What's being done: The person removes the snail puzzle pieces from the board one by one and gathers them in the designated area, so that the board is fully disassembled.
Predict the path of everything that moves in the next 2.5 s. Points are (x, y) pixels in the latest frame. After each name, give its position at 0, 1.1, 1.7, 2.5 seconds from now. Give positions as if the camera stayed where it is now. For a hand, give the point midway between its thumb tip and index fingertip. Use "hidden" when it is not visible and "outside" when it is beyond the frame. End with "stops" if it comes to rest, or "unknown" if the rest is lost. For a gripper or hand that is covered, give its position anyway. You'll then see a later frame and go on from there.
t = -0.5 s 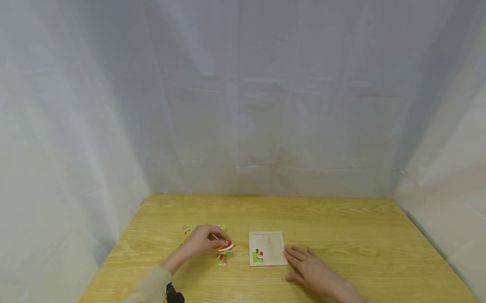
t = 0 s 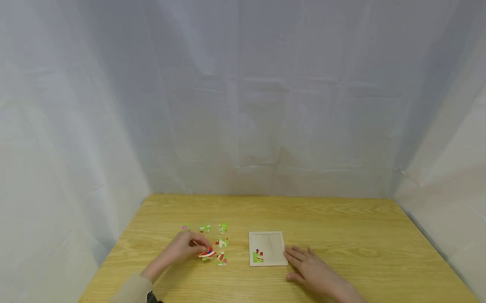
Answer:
red, white and blue striped puzzle piece: (207, 253) (201, 263) (201, 263) hidden
left hand: (204, 245) (203, 237) (222, 227) (250, 236)

